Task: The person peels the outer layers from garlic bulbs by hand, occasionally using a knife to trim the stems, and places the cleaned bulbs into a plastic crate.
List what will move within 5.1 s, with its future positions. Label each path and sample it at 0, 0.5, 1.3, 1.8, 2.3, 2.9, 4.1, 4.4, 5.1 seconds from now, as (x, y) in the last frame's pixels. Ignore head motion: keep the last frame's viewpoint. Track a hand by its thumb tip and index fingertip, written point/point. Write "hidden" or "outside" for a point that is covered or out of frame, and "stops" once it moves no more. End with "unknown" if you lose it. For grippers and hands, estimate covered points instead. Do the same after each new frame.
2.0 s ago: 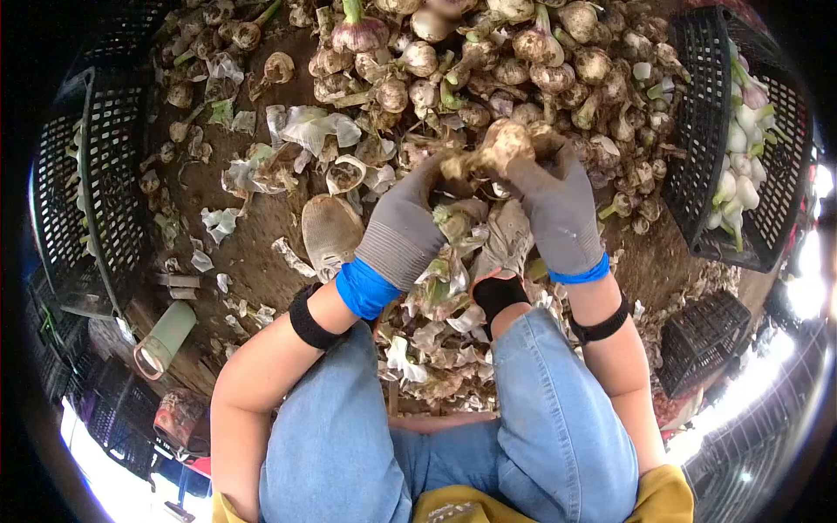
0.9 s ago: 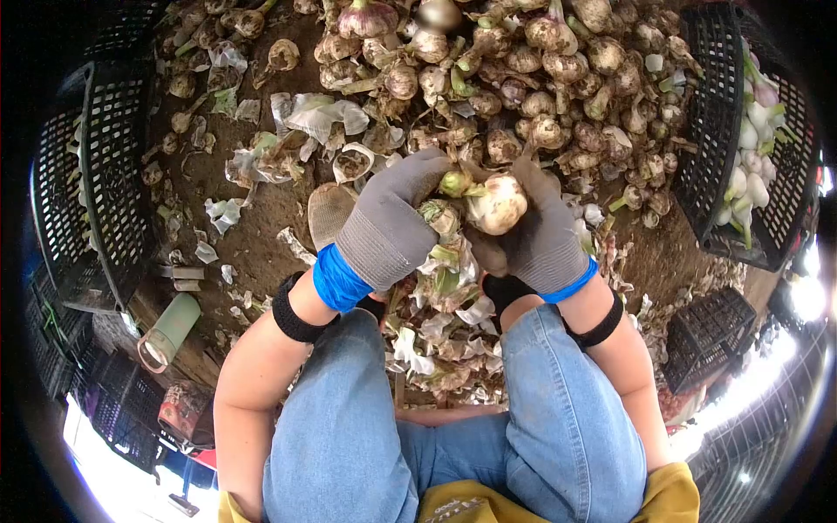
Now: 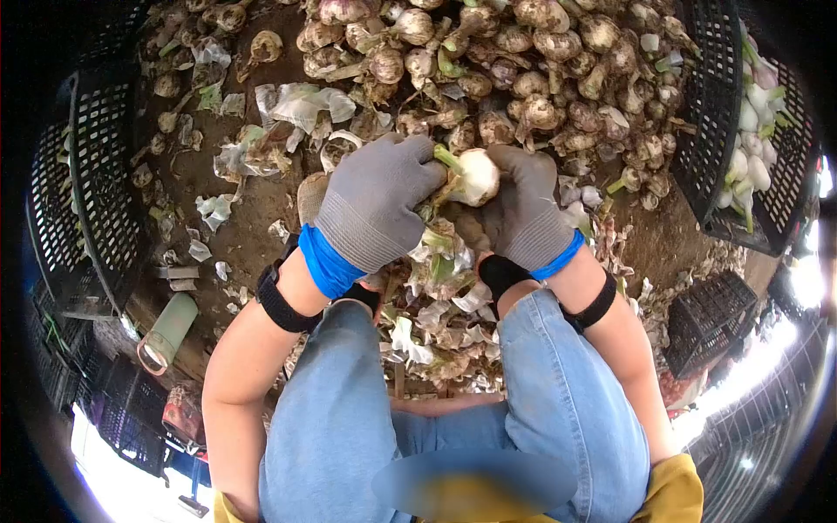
knife with wrapped handle: (429, 209) (390, 185) (336, 118) (424, 199) (428, 201) (433, 205) (426, 206) (435, 220) (451, 244)
garlic bulb: (475, 177) (492, 171) (474, 220) (463, 209) hidden hidden hidden hidden hidden
garlic bulb: (540, 112) (540, 112) (540, 112) (540, 112) (540, 112) (489, 188) (488, 201) (501, 199) hidden
left hand: (408, 200)/(427, 182) (388, 178)/(401, 126) (343, 94)/(335, 70) (444, 188)/(448, 165) (422, 289)/(455, 289) (464, 199)/(463, 147) (451, 206)/(457, 174) (440, 221)/(462, 189) (418, 247)/(464, 224)
right hand: (490, 144)/(455, 163) (527, 167)/(483, 164) (464, 245)/(452, 195) (451, 235)/(475, 141) (579, 70)/(576, 21) (468, 221)/(485, 142) (509, 201)/(466, 173) (476, 221)/(485, 182) (626, 6)/outside

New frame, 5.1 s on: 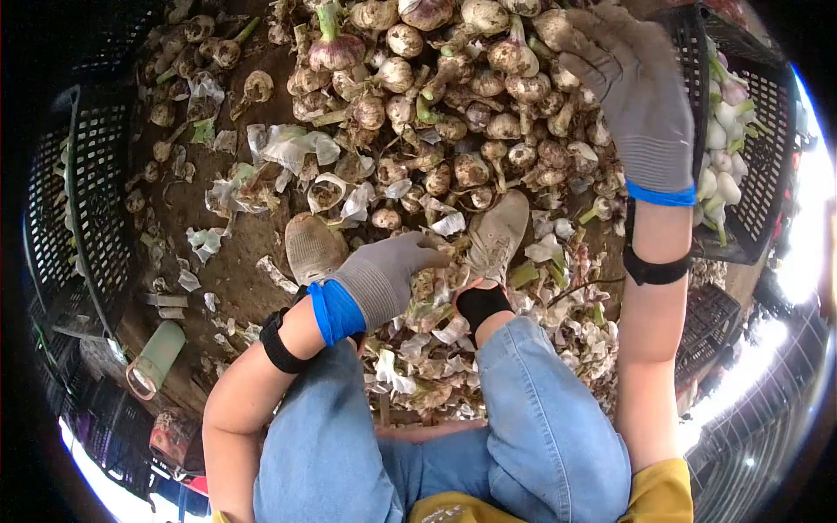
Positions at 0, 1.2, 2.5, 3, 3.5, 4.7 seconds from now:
knife with wrapped handle: (429, 281) (390, 241) hidden hidden (411, 231) (402, 256)
large garlic bulb: hidden (460, 236) (462, 209) (563, 195) hidden hidden
purple-tinged garlic bulb: (513, 58) (513, 58) (513, 58) (513, 58) (488, 98) (460, 229)
left hand: (399, 284)/(441, 263) (420, 234)/(412, 214) (427, 316)/(430, 293) (385, 310)/(390, 294) (438, 214)/(427, 169) (393, 259)/(417, 222)
right hand: (586, 56)/(575, 37) (450, 257)/(451, 194) (490, 196)/(468, 185) (585, 172)/(552, 150) (504, 105)/(522, 93) (496, 187)/(437, 206)

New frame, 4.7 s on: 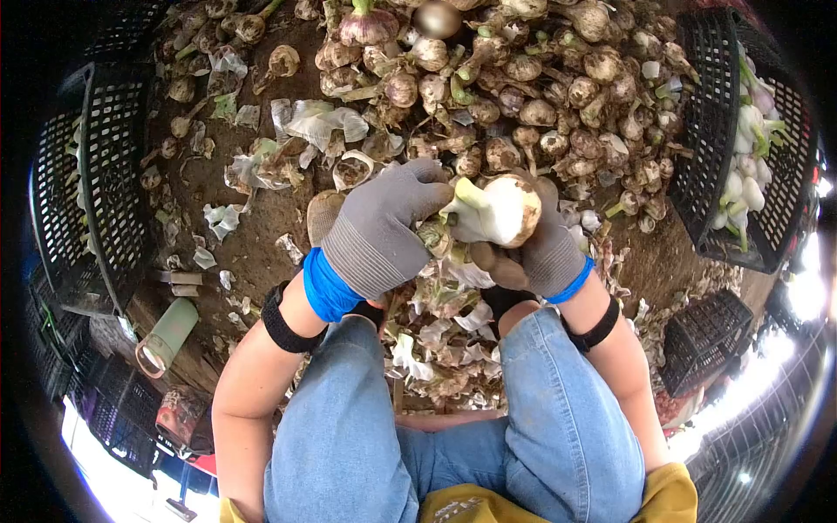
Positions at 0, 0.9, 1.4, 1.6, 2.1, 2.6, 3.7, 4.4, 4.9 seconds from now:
knife with wrapped handle: (435, 237) (386, 195) (456, 270) (446, 259) (390, 175) (450, 255) (444, 218) (442, 222) (434, 222)
purple-tinged garlic bulb: (505, 211) (495, 285) (500, 261) (501, 255) (489, 260) (504, 261) hidden hidden hidden
garlic bulb: hidden hidden hidden hidden hidden hidden (505, 212) (497, 218) (472, 212)
left hand: (427, 240)/(453, 202) (406, 187)/(413, 152) (492, 279)/(491, 232) (468, 258)/(477, 234) (394, 171)/(402, 146) (467, 262)/(484, 236) (478, 208)/(472, 192) (468, 215)/(457, 197) (441, 221)/(451, 195)
right hand: (535, 171)/(473, 188) (501, 299)/(475, 248) (491, 296)/(474, 237) (488, 287)/(482, 226) (475, 297)/(479, 237) (498, 293)/(480, 205) (482, 252)/(510, 169) (475, 254)/(497, 174) (483, 206)/(502, 183)

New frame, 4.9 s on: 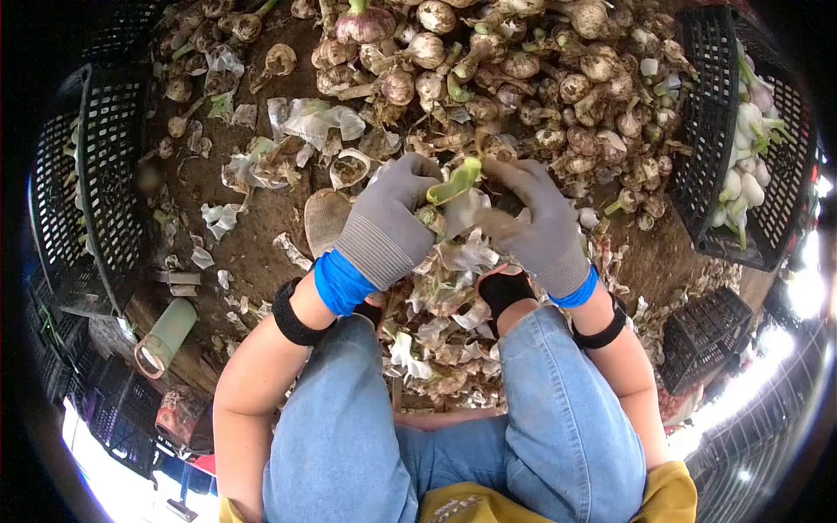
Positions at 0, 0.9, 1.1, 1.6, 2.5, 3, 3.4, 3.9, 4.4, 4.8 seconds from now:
knife with wrapped handle: (430, 220) hidden hidden hidden (444, 222) (437, 228) (418, 208) (436, 223) (445, 236) (453, 248)
garlic bulb: (468, 209) (507, 190) (771, 229) (736, 231) stops
garlic bulb: (481, 109) (481, 109) (481, 109) (481, 109) (483, 208) (486, 212) (486, 204) (488, 208) (493, 199) (465, 215)
left hand: (438, 219)/(448, 193) (400, 275)/(411, 266) (400, 280)/(407, 263) (432, 251)/(446, 226) (476, 207)/(460, 176) (463, 210)/(455, 189) (439, 202)/(438, 182) (437, 207)/(439, 164) (460, 202)/(464, 181) (419, 250)/(436, 228)
right hand: (480, 204)/(499, 180) (555, 172)/(536, 163) (721, 187)/(721, 172) (501, 120)/(484, 98) (483, 224)/(497, 174) (486, 222)/(491, 174) (499, 203)/(494, 173) (528, 183)/(490, 183) (502, 200)/(509, 171) (491, 212)/(482, 181)

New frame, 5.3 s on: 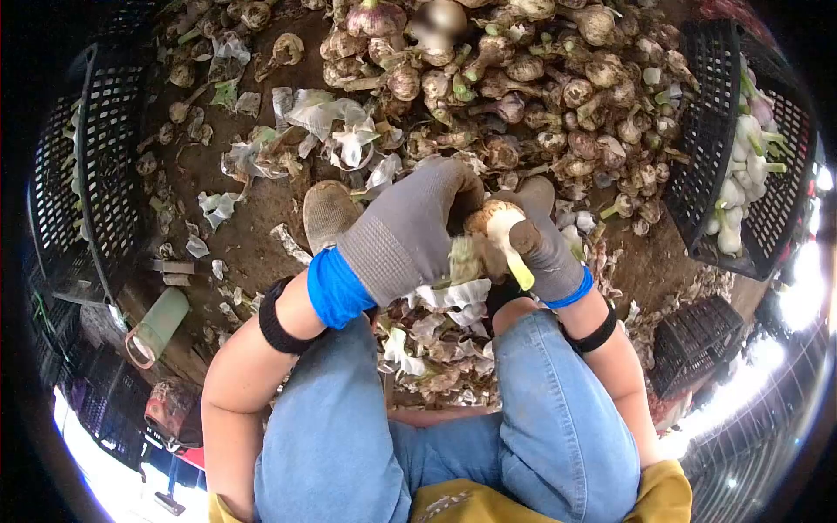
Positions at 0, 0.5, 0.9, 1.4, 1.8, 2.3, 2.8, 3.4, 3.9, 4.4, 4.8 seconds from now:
knife with wrapped handle: (466, 258) (412, 187) (452, 221) (445, 220) (440, 219) (435, 218) (433, 218) (430, 214) hidden hidden hidden
garlic bulb: (497, 225) (485, 240) (486, 219) (641, 15) hidden hidden hidden hidden hidden hidden hidden
garlic bulb: hidden hidden hidden outside outside (478, 205) (488, 209) (463, 206) (459, 236) (668, 193) hidden
left hand: (483, 250)/(471, 199) (417, 165)/(434, 136) (483, 216)/(488, 158) (371, 208)/(406, 181) (405, 208)/(445, 169) (453, 210)/(442, 177) (475, 203)/(467, 179) (429, 211)/(441, 182) (434, 260)/(444, 245) (271, 168)/(264, 137) (432, 193)/(434, 129)
right hand: (522, 225)/(475, 200) (472, 261)/(493, 206) (463, 250)/(502, 151) (697, 37)/outside (547, 26)/outside (469, 241)/(485, 164) (467, 249)/(492, 159) (475, 199)/(480, 164) (486, 223)/(477, 199) (659, 180)/(642, 151) (493, 55)/(500, 32)

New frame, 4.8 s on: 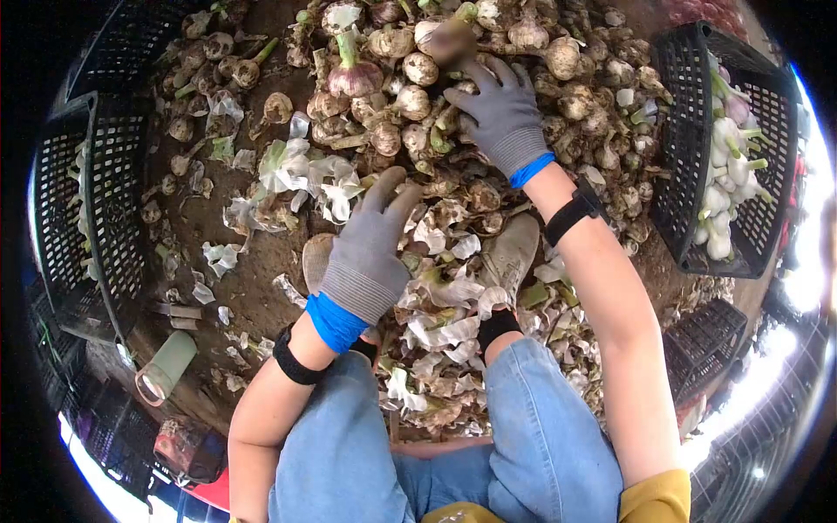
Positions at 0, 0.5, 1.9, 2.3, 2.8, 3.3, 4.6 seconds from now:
knife with wrapped handle: hidden (430, 273) (302, 203) (359, 240) (375, 241) (395, 242) (349, 227)
garlic bulb: (467, 94) (455, 240) (467, 218) outside hidden hidden hidden
garlic bulb: (476, 72) (476, 72) (476, 72) (476, 72) (469, 109) (445, 241) (447, 220)
left hand: (416, 246)/(413, 188) (446, 257)/(424, 205) (312, 197)/(312, 173) (330, 234)/(328, 225) (371, 221)/(366, 179) (420, 237)/(420, 228) (347, 215)/(346, 180)
right hand: (465, 105)/(470, 81) (440, 266)/(462, 195) (498, 204)/(480, 193) (648, 27)/outside (470, 120)/(497, 82) (440, 259)/(452, 191) (499, 204)/(489, 192)

